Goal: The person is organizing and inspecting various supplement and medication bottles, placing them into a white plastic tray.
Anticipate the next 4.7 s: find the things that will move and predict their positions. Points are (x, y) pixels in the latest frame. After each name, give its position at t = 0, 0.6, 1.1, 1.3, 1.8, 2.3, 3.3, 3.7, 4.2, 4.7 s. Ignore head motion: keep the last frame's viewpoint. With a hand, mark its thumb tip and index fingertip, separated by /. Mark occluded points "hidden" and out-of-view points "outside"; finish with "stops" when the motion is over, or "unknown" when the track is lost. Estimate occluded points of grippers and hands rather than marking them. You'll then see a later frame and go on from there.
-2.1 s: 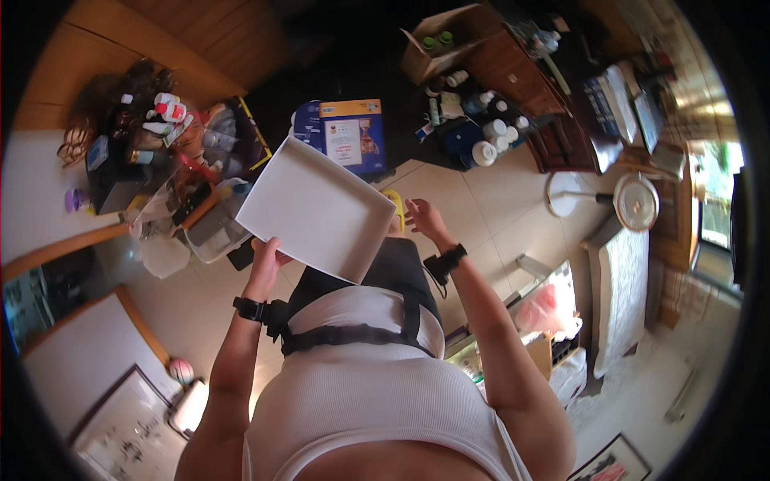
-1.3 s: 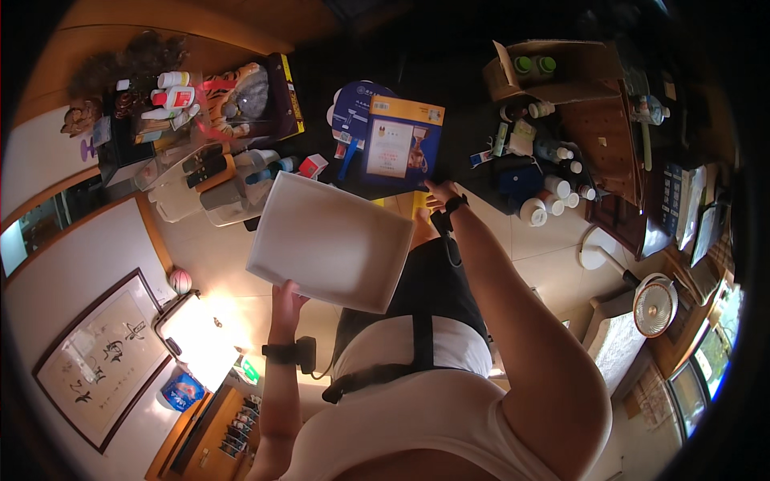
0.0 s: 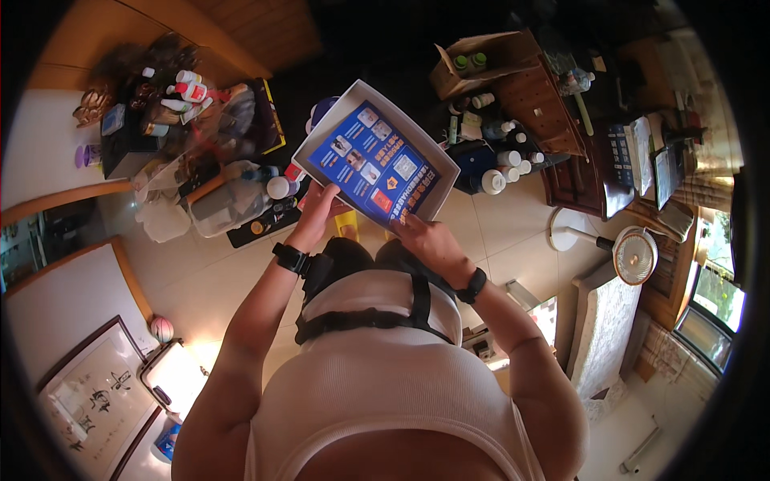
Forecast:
white plastic tray: (375, 156) (377, 163) (383, 160) (389, 156) (409, 174) (412, 164) (414, 170) stops
blue printed leaflet: (374, 165) (380, 170) (395, 176) (428, 190) (428, 190) (428, 190) (425, 186) (424, 181) stops
left hand: (338, 182)/(340, 173) (337, 180)/(342, 169) (331, 165)/(349, 168) (337, 165)/(353, 166) (329, 181)/(341, 175) (352, 214)/(358, 182) stops
right hand: (408, 239)/(399, 224) (399, 236)/(394, 223) (427, 212)/(437, 184) (440, 218)/(459, 184) (480, 206)/(491, 177) (472, 210)/(495, 189) (452, 205)/(471, 185) (451, 204)/(471, 183) (458, 201)/(489, 176) (452, 200)/(483, 175)

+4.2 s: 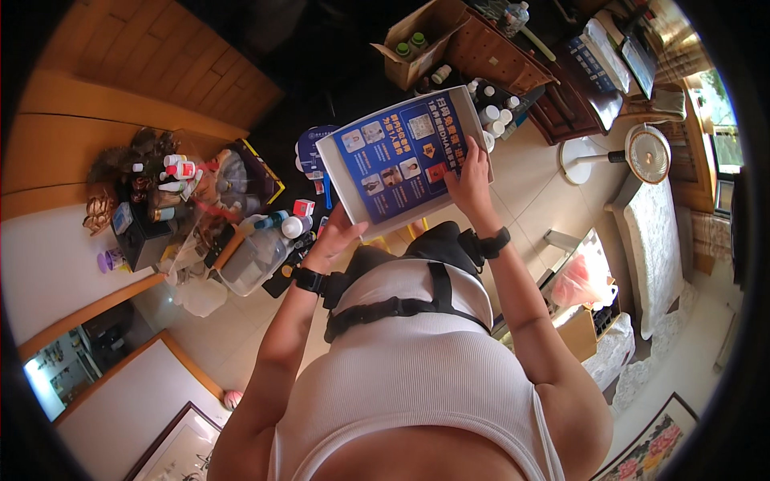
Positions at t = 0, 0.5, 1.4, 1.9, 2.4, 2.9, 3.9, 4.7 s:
white plastic tray: (404, 160) (403, 160) (406, 170) (421, 175) (441, 180) (464, 202) (373, 174) (367, 177)
blue printed leaflet: (403, 159) (402, 158) (405, 168) (367, 152) stops
bunch of blue paddle fans: (312, 148) (312, 148) (312, 148) (312, 148) (312, 148) (318, 151) (319, 153) (374, 159)
left hand: (365, 225)/(361, 193) (366, 224)/(359, 192) (360, 229)/(357, 201) (381, 225)/(379, 199) (360, 187)/(356, 192) (346, 199)/(330, 199) (324, 227)/(323, 231) (346, 197)/(344, 199)
right hand: (454, 171)/(470, 136) (449, 172)/(466, 138) (451, 176)/(460, 142) (497, 185)/(511, 157) (512, 197)/(509, 201) (529, 229)/(529, 232) (423, 166)/(424, 172) (478, 218)/(482, 215)

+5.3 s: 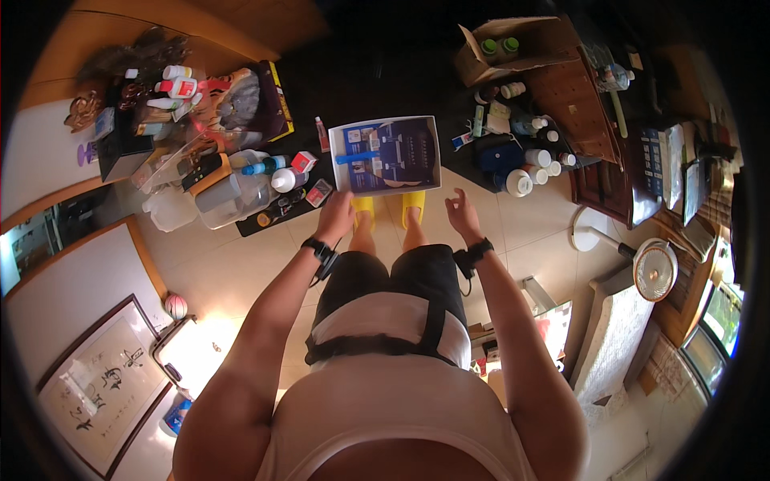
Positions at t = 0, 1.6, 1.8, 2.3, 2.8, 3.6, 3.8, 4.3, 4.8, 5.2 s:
white plastic tray: (385, 155) (399, 145) (407, 135) (399, 133) (404, 128) stops
large white bottle with blue label: (516, 182) (516, 182) (516, 182) (516, 182) (516, 182) (453, 215) (430, 207) (354, 206) (344, 208) (345, 195)
blue cleaning cloth: (498, 158) (498, 158) (498, 158) (498, 158) (498, 158) (498, 158) (498, 158) (498, 158) (503, 152) (517, 154)
left hand: (351, 206)/(351, 197) (309, 260)/(310, 258) (309, 261)/(308, 259) (306, 266)/(305, 263) (307, 246)/(306, 243) (433, 232)/(436, 182) (426, 227)/(422, 186) (358, 223)/(335, 187) (353, 228)/(325, 192) (351, 216)/(327, 178)
right hand: (446, 200)/(454, 189) (429, 163)/(441, 150) (446, 144)/(459, 127) (447, 167)/(448, 148) (491, 188)/(502, 171) (471, 236)/(478, 205) (464, 210)/(467, 185) (492, 163)/(491, 168) (496, 148)/(496, 161) (503, 150)/(513, 154)

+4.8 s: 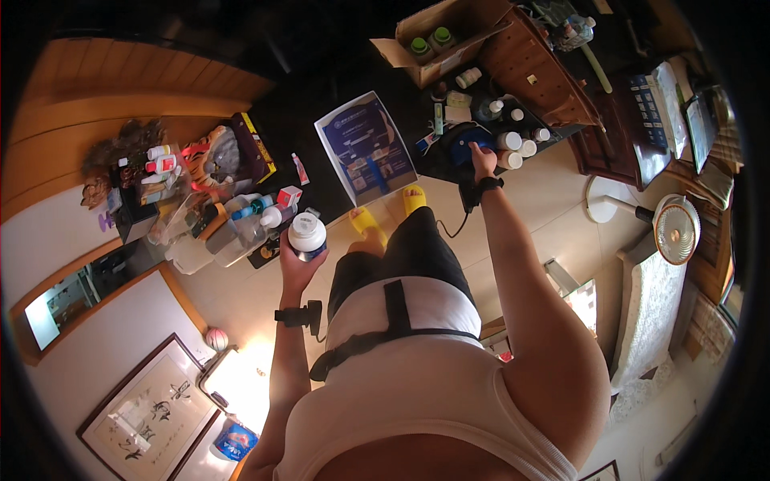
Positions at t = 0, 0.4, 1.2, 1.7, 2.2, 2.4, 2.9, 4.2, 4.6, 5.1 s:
large white bottle with blue label: (307, 237) (306, 227) (354, 190) (354, 188) (323, 179) (334, 179) (341, 203) (336, 204) (333, 194) (422, 191)
blue cleaning cloth: (468, 144) (476, 144) (453, 202) (323, 269) (311, 294) (321, 298) (321, 255) (315, 244) (331, 248) (454, 278)
left hand: (327, 251)/(298, 224) (323, 240)/(296, 212) (359, 205)/(337, 170) (339, 202)/(330, 178) (322, 193)/(296, 170) (341, 192)/(310, 170) (341, 212)/(328, 185) (337, 200)/(324, 186) (317, 188)/(312, 170) (432, 197)/(427, 173)
right hand: (469, 139)/(474, 152) (472, 141)/(485, 142) (471, 183)/(474, 164) (388, 217)/(367, 193) (373, 235)/(345, 221) (375, 228)/(352, 211) (370, 203)/(343, 179) (368, 206)/(329, 189) (378, 222)/(339, 208) (460, 249)/(450, 218)

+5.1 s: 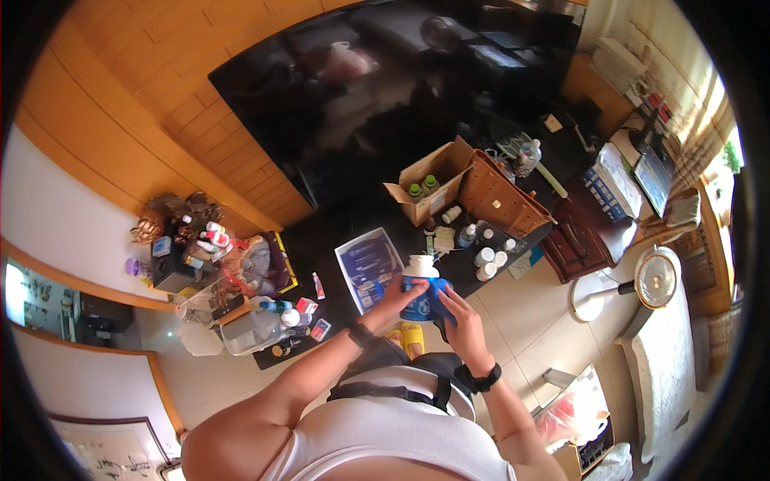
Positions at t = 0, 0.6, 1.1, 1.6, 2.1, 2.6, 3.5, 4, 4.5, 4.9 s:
large white bottle with blue label: (420, 290) (535, 351) (573, 351) (484, 308) (356, 301) (361, 323) (349, 307) (355, 304) (336, 312) (362, 315)
blue cleaning cloth: (442, 302) (553, 363) (589, 362) (508, 323) (379, 326) (369, 308) (364, 298) (363, 311) (357, 324) (367, 300)
left hand: (426, 285)/(423, 274) (548, 354)/(545, 333) (590, 346)/(585, 330) (487, 299)/(484, 286) (354, 293)/(351, 280) (355, 308)/(368, 299) (343, 294)/(349, 290) (345, 294)/(352, 293) (326, 302)/(336, 300) (346, 301)/(358, 294)
right hand: (450, 321)/(439, 294) (551, 371)/(566, 352) (584, 369)/(600, 352) (512, 331)/(515, 304) (395, 343)/(372, 321) (390, 322)/(362, 301) (385, 310)/(357, 291) (389, 320)/(360, 301) (384, 333)/(350, 326) (392, 313)/(359, 298)

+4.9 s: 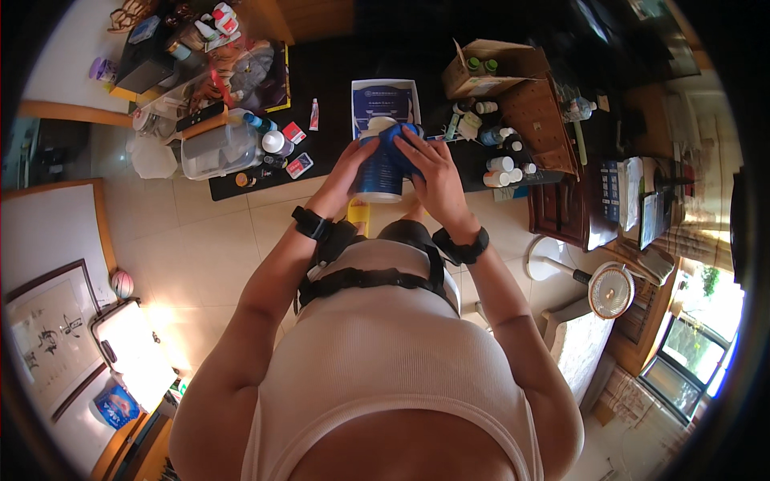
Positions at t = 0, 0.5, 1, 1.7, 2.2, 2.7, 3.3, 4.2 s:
large white bottle with blue label: (379, 161) (378, 143) (386, 160) (377, 154) (361, 139) (381, 158) (345, 126) (360, 91)
blue cleaning cloth: (402, 146) (403, 177) (401, 134) (403, 146) (388, 171) (401, 144) (441, 194) (492, 203)
left hand: (370, 137)/(381, 135) (372, 125)/(377, 122) (376, 132)/(386, 133) (372, 124)/(388, 127) (349, 114)/(371, 124) (370, 126)/(386, 133) (348, 114)/(343, 107) (360, 105)/(348, 80)
right hand: (422, 173)/(397, 139) (426, 202)/(398, 180) (422, 162)/(396, 128) (428, 172)/(398, 139) (418, 189)/(384, 176) (419, 171)/(393, 142) (456, 208)/(437, 196) (506, 222)/(492, 205)

